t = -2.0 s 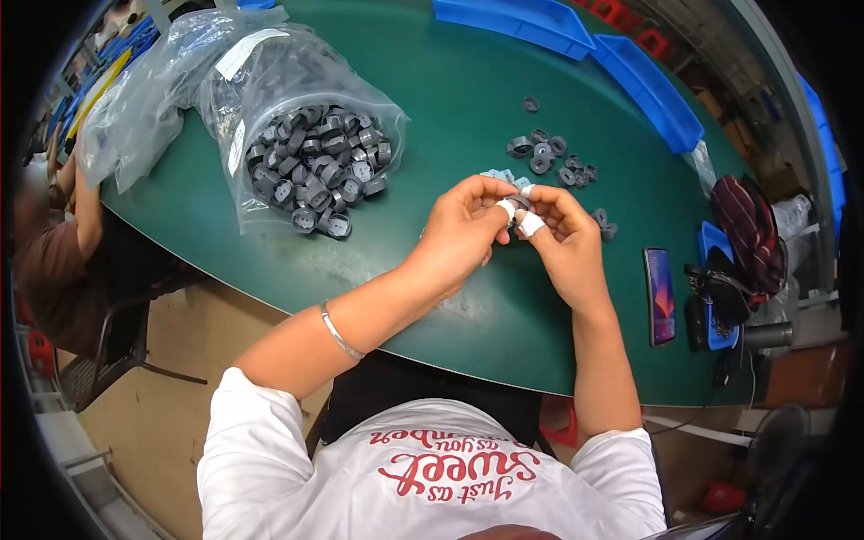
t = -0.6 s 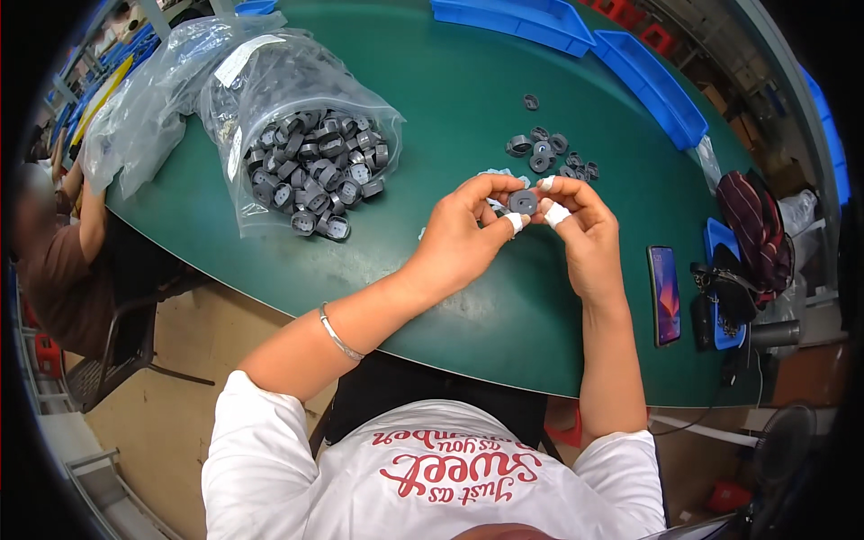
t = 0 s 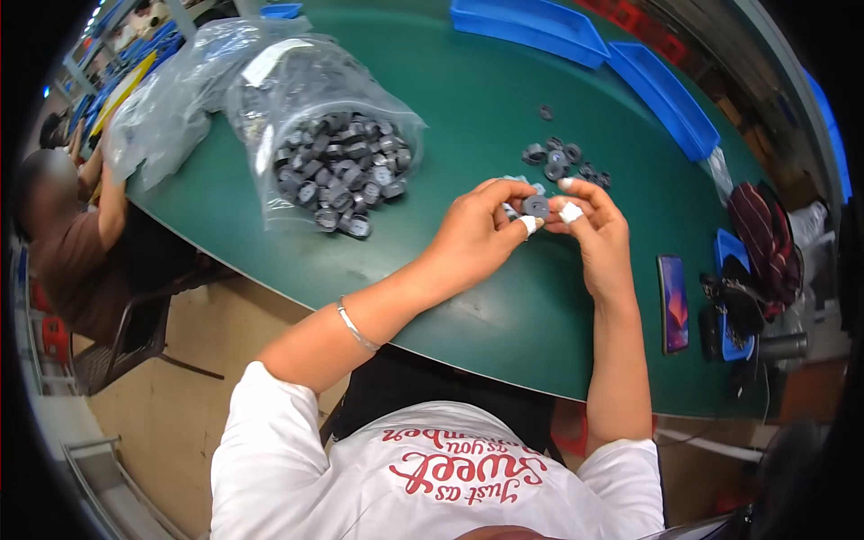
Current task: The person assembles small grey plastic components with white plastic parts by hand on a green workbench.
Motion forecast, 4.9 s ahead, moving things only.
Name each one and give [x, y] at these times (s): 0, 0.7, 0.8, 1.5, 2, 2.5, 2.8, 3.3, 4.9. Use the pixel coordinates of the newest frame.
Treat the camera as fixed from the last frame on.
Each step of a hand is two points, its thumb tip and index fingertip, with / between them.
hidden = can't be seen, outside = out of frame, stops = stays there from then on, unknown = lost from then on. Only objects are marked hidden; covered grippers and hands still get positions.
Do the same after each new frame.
grey plastic housing: hidden hidden [486, 226] [521, 213] [539, 211] [544, 209] [542, 209] stops
small white plastic insert: hidden hidden hidden [569, 194] [565, 194] [550, 205] [544, 208] [541, 210] [536, 207]
left hand: [525, 224]/[527, 196] [471, 162]/[488, 185] [504, 179]/[513, 191] [536, 219]/[545, 201] [542, 227]/[546, 197] [535, 223]/[548, 190] [538, 229]/[554, 196] [530, 228]/[551, 193] [534, 204]/[542, 190]
right hand: [563, 205]/[561, 187] [536, 218]/[540, 198] [538, 219]/[542, 204] [577, 196]/[574, 183] [574, 198]/[576, 189] [559, 207]/[559, 201] [557, 209]/[555, 206] [555, 213]/[552, 211] [553, 207]/[547, 199]

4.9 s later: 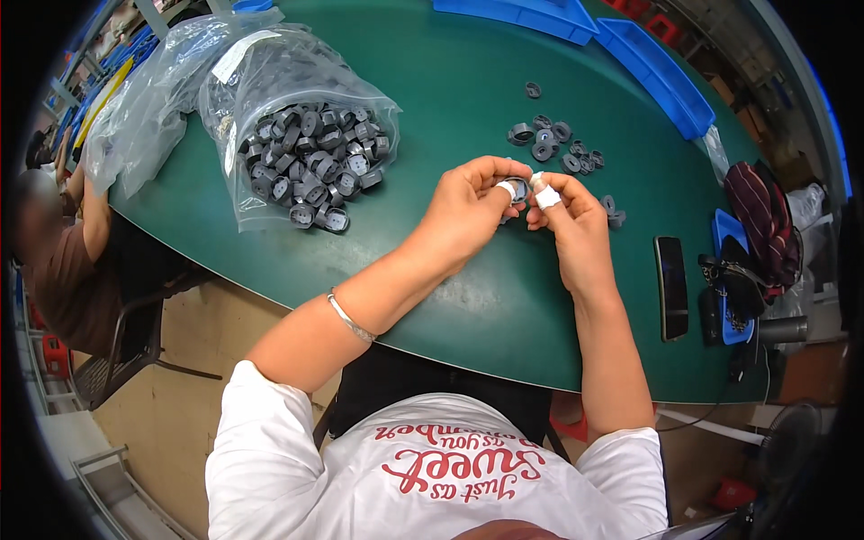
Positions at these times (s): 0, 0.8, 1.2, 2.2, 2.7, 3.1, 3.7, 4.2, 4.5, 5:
grey plastic housing: [518, 190] [542, 188] [541, 191] hidden hidden hidden hidden hidden hidden hidden
grey plastic housing: hidden hidden hidden hidden hidden [515, 186] [512, 206] [513, 200] [502, 201] [517, 197]
grey plastic housing: hidden hidden hidden hidden hidden hidden [491, 220] [495, 218] [482, 212] [478, 205]
small white plastic insert: hidden hidden hidden hidden hidden [550, 178] [541, 182] [544, 179] [520, 191] [521, 194]
left hand: [515, 187]/[524, 172] [542, 207]/[546, 187] [527, 205]/[538, 175] [319, 147]/[317, 107] [518, 138]/[526, 125] [524, 164]/[523, 164] [508, 181]/[517, 183] [514, 183]/[523, 185] [496, 170]/[509, 190] [500, 186]/[512, 178]
right hand: [536, 190]/[529, 181] [551, 198]/[553, 177] [555, 187]/[555, 167] [516, 207]/[509, 186] [520, 212]/[520, 203] [557, 178]/[547, 166] [547, 188]/[541, 170] [552, 183]/[539, 167] [533, 198]/[531, 183] [536, 201]/[536, 192]

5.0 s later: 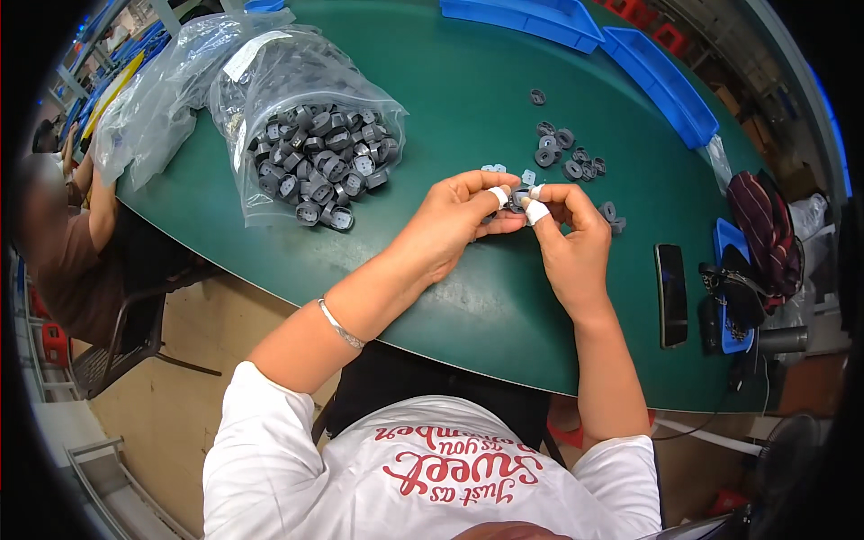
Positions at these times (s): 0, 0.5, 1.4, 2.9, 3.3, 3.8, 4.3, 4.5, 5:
grey plastic housing: [517, 201] [513, 199] [508, 202] [523, 204] [471, 184] hidden hidden hidden hidden
grey plastic housing: [479, 208] [475, 202] [473, 204] [484, 214] [457, 204] [419, 191] [484, 208] [495, 207] [499, 211]
small white plastic insert: hidden hidden hidden hidden hidden [525, 217] [547, 187] [536, 192] [514, 202]
left hand: [501, 190]/[513, 183] [504, 200]/[511, 186] [505, 201]/[512, 189] [518, 221]/[522, 193] [459, 192]/[457, 163] [434, 206]/[440, 177] [490, 179]/[511, 195] [489, 182]/[511, 195] [494, 186]/[511, 200]
right hand: [536, 205]/[536, 196] [526, 200]/[528, 195] [526, 200]/[517, 198] [538, 195]/[538, 179] [542, 197]/[542, 175] [539, 221]/[538, 210] [551, 194]/[547, 178] [549, 195]/[542, 182] [529, 210]/[528, 195]

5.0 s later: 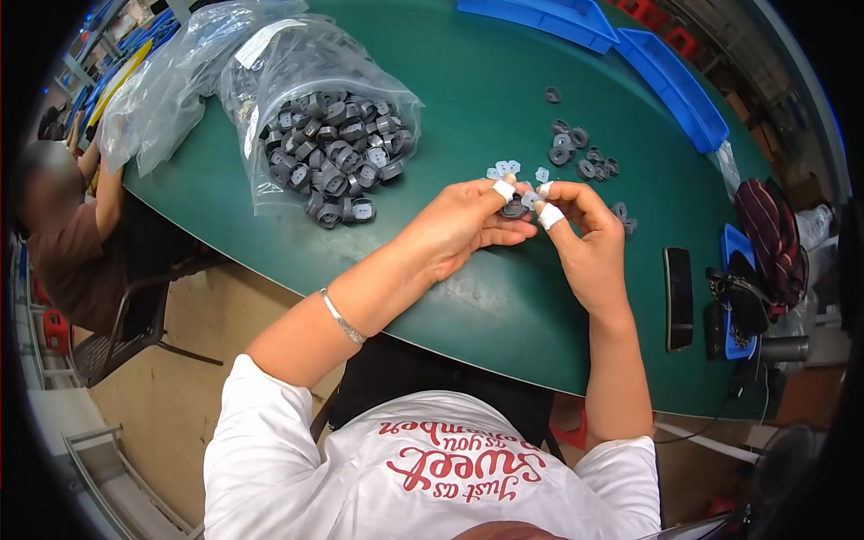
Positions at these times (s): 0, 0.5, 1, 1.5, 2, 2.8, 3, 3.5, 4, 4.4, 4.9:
grey plastic housing: [514, 208] [513, 193] [531, 194] [523, 202] [519, 208] [531, 202] [529, 206] [534, 204] [408, 149] hidden hidden
left hand: [510, 182]/[527, 197] [511, 195]/[522, 175] [520, 200]/[528, 183] [515, 199]/[523, 190] [517, 204]/[519, 196] [523, 202]/[525, 184] [526, 219]/[531, 187] [519, 216]/[539, 186] [396, 162]/[409, 125] [419, 163]/[439, 137] [565, 171]/[575, 145]
right hand: [546, 208]/[545, 193] [544, 212]/[547, 198] [545, 203]/[551, 199] [537, 205]/[539, 197] [535, 208]/[528, 202] [547, 195]/[538, 188] [553, 190]/[543, 185] [546, 198]/[539, 177] [568, 187]/[568, 168] [554, 204]/[553, 185] [562, 206]/[565, 198]

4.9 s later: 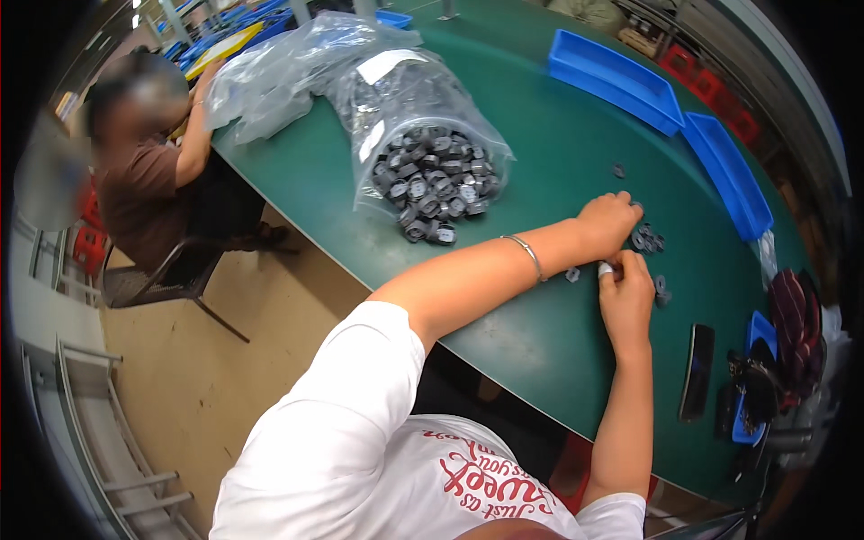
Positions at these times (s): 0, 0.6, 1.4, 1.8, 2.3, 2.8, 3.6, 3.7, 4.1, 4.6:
grey plastic housing: hidden [585, 268] [585, 259] [582, 254] [583, 255] [575, 260] [574, 259] [577, 257] [580, 256] [586, 250]
grey plastic housing: hidden [569, 259] hidden hidden hidden hidden [547, 248] stops
small white plastic insert: hidden [601, 249] [588, 259] [584, 254] [584, 255] [575, 260] hidden hidden hidden hidden
left hand: [620, 240]/[631, 219] [572, 242]/[586, 250] [568, 257]/[584, 247] [568, 253]/[582, 240] [569, 256]/[581, 241] [571, 256]/[578, 247] [576, 255]/[578, 247] [576, 252]/[582, 248] [575, 244]/[579, 242] [586, 259]/[588, 244]
right hand: [611, 269]/[615, 263] [621, 248]/[617, 242] [594, 259]/[597, 257] [597, 258]/[597, 257] [593, 258]/[597, 256] [587, 260]/[587, 249] [585, 260]/[588, 248] [588, 259]/[590, 247] [587, 262]/[585, 251] [598, 261]/[604, 245]

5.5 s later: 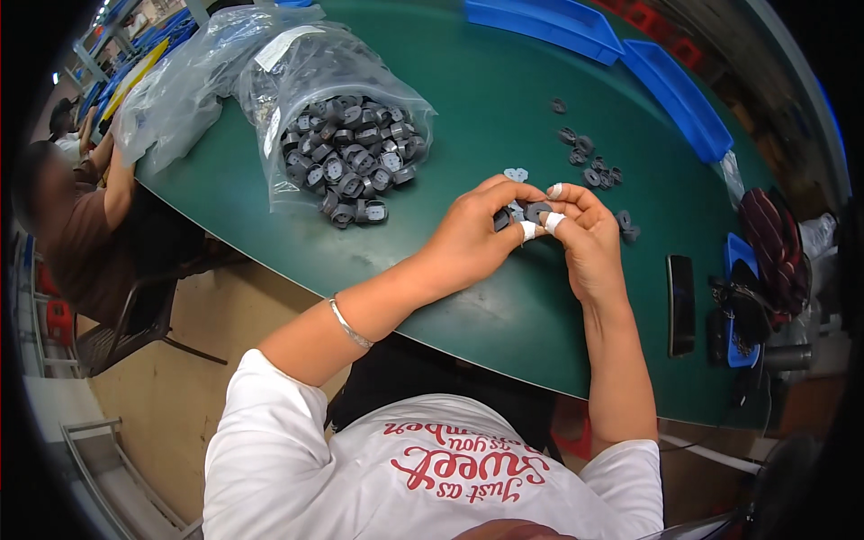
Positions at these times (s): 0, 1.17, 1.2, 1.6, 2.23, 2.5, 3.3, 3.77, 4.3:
grey plastic housing: [501, 219] [527, 205] [529, 204] [527, 204] [531, 201] [532, 203] [532, 203] [529, 211] [537, 208]
small white plastic insert: hidden [575, 181] [575, 181] [547, 190] [538, 201] [532, 203] hidden hidden hidden
left hand: [528, 226]/[538, 198] [527, 174]/[547, 196] [527, 172]/[546, 197] [522, 170]/[538, 203] [520, 183]/[534, 193] [518, 195]/[535, 193] [524, 204]/[535, 199] [532, 212]/[533, 203] [531, 204]/[540, 199]
right hand: [549, 214]/[549, 193] [575, 188]/[578, 180] [575, 187]/[579, 179] [560, 204]/[563, 193] [554, 211]/[555, 198] [551, 210]/[554, 199] stops

